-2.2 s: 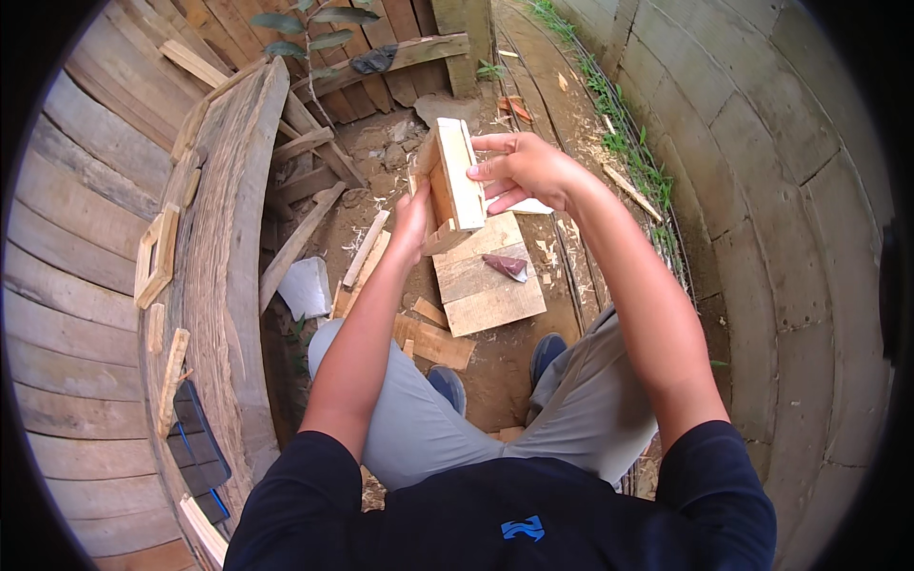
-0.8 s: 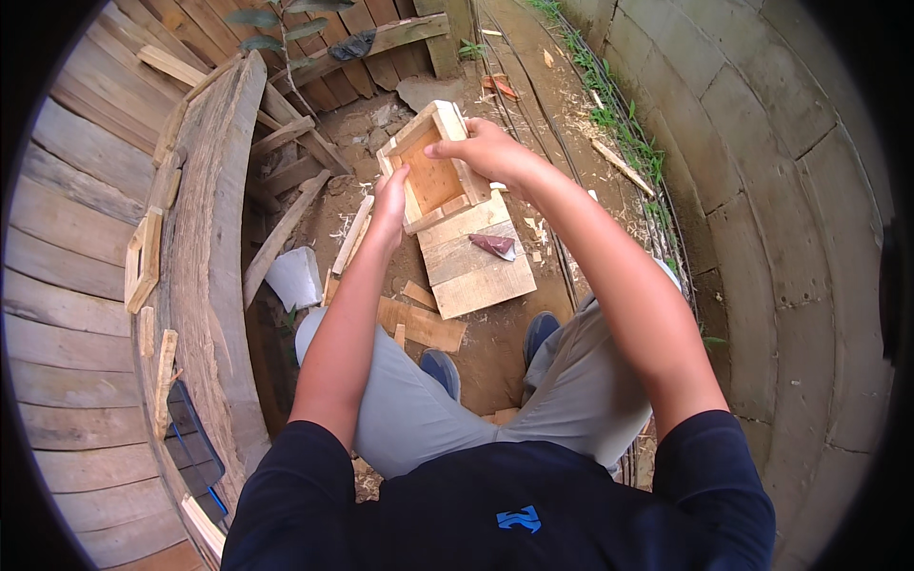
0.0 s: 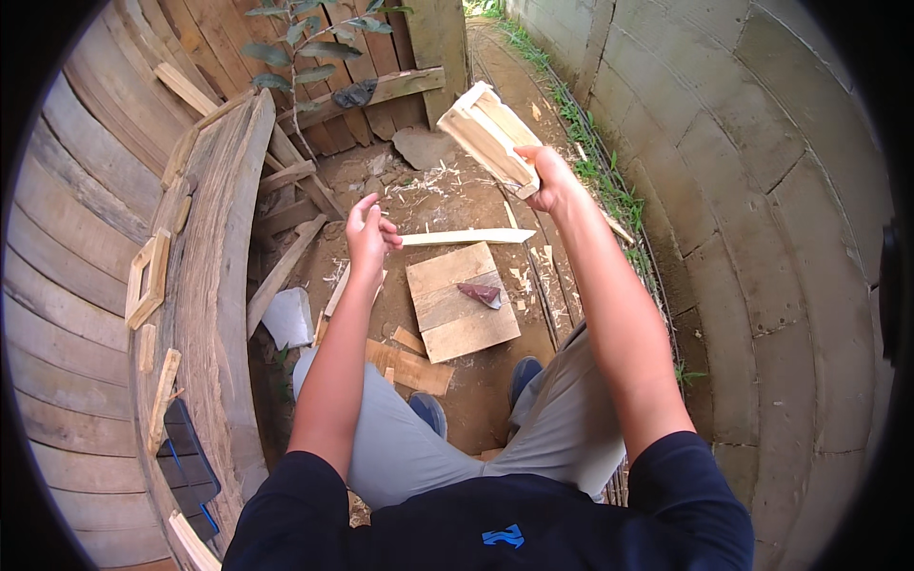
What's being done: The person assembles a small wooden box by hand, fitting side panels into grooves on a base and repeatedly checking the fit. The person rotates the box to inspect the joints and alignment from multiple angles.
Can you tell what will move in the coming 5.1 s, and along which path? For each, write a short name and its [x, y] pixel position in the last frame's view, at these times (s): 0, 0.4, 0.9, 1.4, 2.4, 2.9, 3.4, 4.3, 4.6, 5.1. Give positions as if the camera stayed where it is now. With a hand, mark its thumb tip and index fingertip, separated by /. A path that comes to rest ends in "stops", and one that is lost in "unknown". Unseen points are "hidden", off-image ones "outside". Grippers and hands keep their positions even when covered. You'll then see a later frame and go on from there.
small square wooden box: [491, 138] [541, 123] [495, 135] [466, 149] [609, 129] [620, 149] [614, 132] [571, 121] [502, 134] [464, 190]
left hand: [374, 203]/[378, 196] [384, 201]/[390, 208] [411, 213]/[416, 211] [447, 241]/[444, 228] [442, 239]/[444, 227] [443, 241]/[444, 228] [443, 241]/[443, 229] [440, 235]/[443, 225] [428, 218]/[439, 221] [430, 220]/[431, 211]
right hand: [517, 145]/[505, 152] [560, 144]/[542, 134] [525, 134]/[521, 138] [500, 146]/[493, 150] [568, 103]/[532, 88] [594, 104]/[557, 120] [590, 103]/[557, 121] [545, 110]/[509, 138] [511, 120]/[490, 141] [478, 153]/[498, 159]

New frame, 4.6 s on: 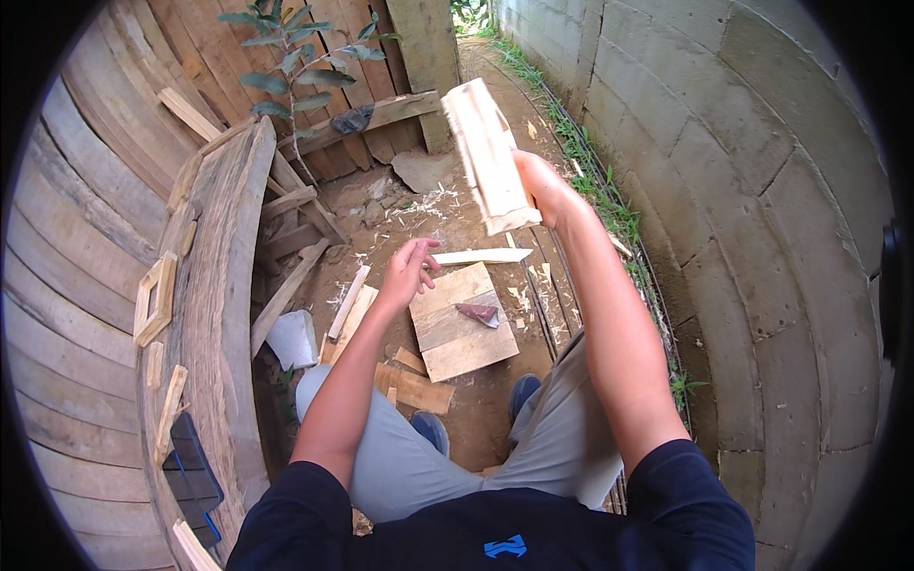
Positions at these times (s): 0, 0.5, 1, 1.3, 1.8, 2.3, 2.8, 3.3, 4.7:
small square wooden box: [490, 157] [457, 213] [447, 242] [449, 246] [447, 255] [445, 245] [447, 239] [462, 268] [562, 111]
left hand: [423, 241]/[434, 244] [424, 244]/[427, 234] [425, 250]/[426, 240] [422, 248]/[425, 242] [400, 235]/[421, 239] [391, 238]/[415, 244] [433, 239]/[427, 234] [448, 260]/[430, 234] [400, 233]/[407, 230]
right hand: [498, 143]/[479, 164] [467, 177]/[489, 181] [458, 220]/[479, 203] [461, 225]/[484, 206] [469, 227]/[486, 214] [458, 208]/[473, 199] [462, 202]/[484, 180] [474, 257]/[475, 230] [635, 128]/[576, 95]

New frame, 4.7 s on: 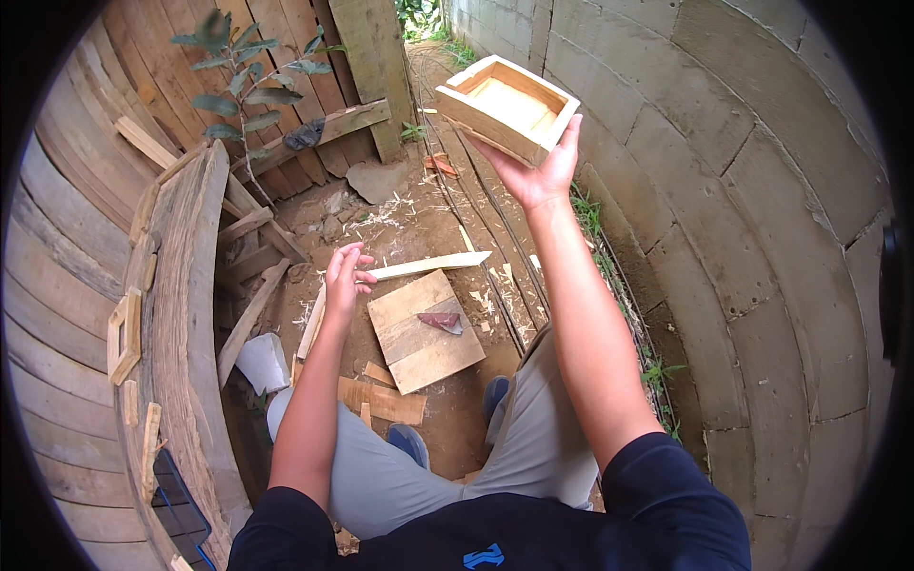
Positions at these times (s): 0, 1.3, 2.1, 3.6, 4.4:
small square wooden box: [507, 110] [551, 133] [533, 141] [546, 125] [547, 122]
right hand: [584, 120]/[521, 91] [603, 132]/[562, 104] [597, 155]/[558, 120] [611, 130]/[567, 114] [608, 123]/[563, 109]

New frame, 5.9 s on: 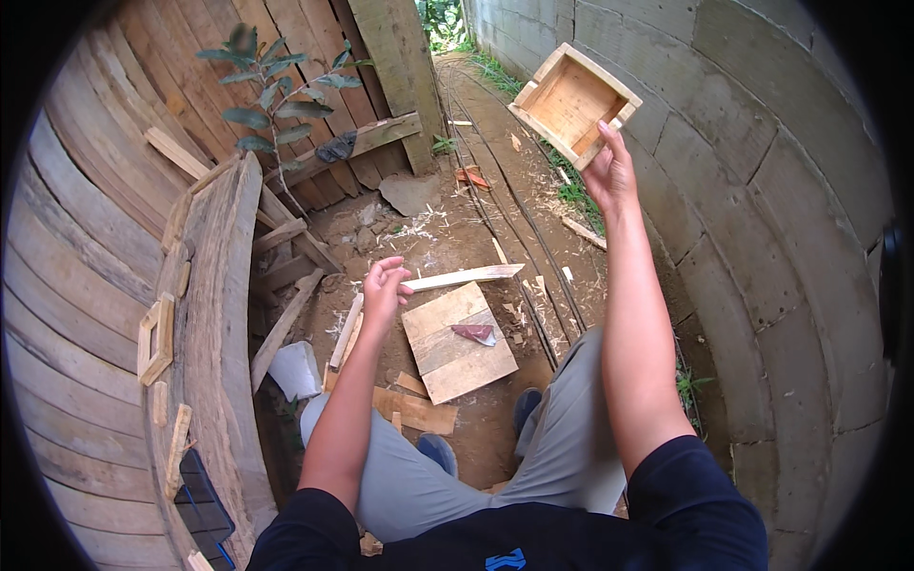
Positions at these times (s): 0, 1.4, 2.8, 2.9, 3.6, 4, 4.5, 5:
small square wooden box: [574, 106] [526, 197] [535, 260] [536, 267] [482, 209] [468, 152] [491, 173] [484, 225]
right hand: [593, 130]/[592, 118] [537, 169]/[544, 146] [525, 231]/[524, 203] [527, 238]/[520, 209] [494, 215]/[503, 212] [487, 170]/[513, 151] [507, 160]/[533, 140] [498, 203]/[501, 164]

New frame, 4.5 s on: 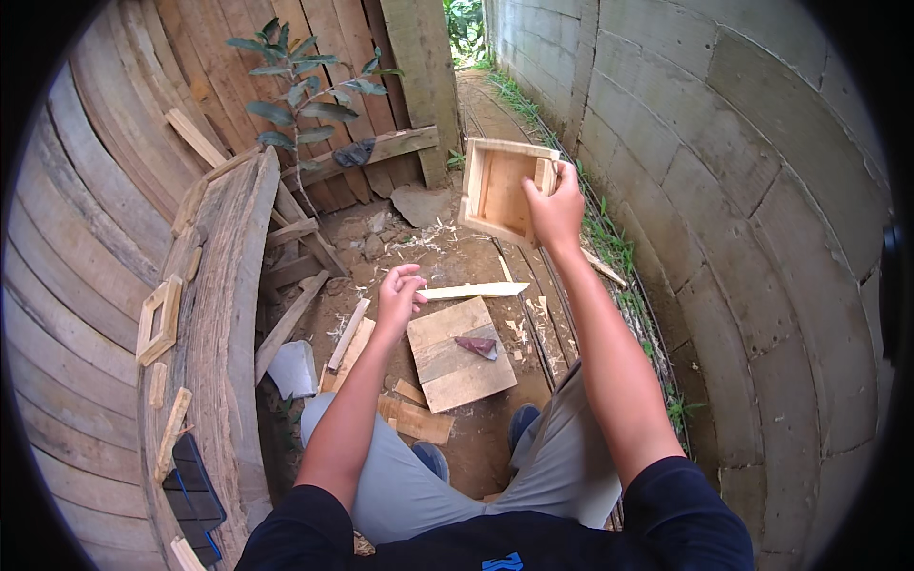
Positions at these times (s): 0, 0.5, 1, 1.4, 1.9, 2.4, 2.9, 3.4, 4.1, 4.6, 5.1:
small square wooden box: [508, 191] [497, 241] [476, 218] [481, 182] [511, 210] [509, 234] [492, 248] [484, 151] [509, 261] [515, 155] [507, 283]
right hand: [526, 180]/[551, 163] [513, 221]/[519, 184] [500, 202]/[497, 201] [495, 200]/[512, 182] [521, 199]/[531, 190] [509, 213]/[526, 203] [502, 224]/[495, 200] [507, 180]/[541, 133] [507, 230]/[508, 205] [544, 172]/[548, 168] [517, 253]/[530, 249]

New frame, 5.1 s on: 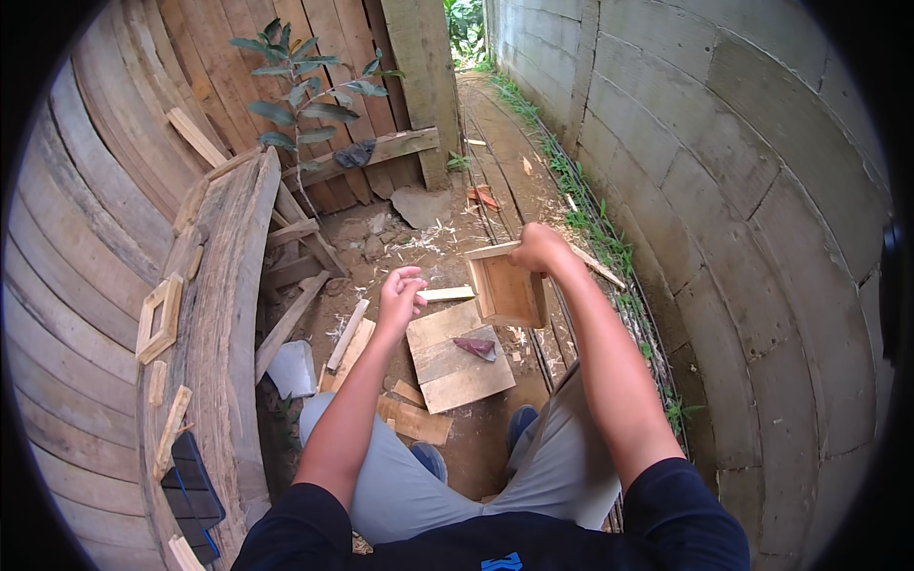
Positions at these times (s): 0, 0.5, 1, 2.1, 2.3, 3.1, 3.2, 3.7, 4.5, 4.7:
small square wooden box: [507, 284] [472, 263] [460, 265] [449, 296] [450, 310] [461, 263] [455, 249] [453, 244] [467, 255] [471, 254]
left hand: [418, 279]/[418, 270] [431, 280]/[429, 278] [425, 272]/[427, 271] [425, 275]/[409, 268] [445, 291]/[423, 274] [418, 266]/[409, 262] [416, 266]/[413, 262] [414, 270]/[429, 268] [435, 279]/[440, 276] [437, 284]/[443, 278]
right hand: [517, 255]/[530, 251] [492, 241]/[506, 231] [479, 255]/[490, 233] [482, 279]/[479, 226] [471, 300]/[452, 246] [472, 258]/[489, 235] [473, 242]/[488, 224] [482, 218]/[489, 210] [489, 221]/[499, 207] [492, 220]/[504, 204]

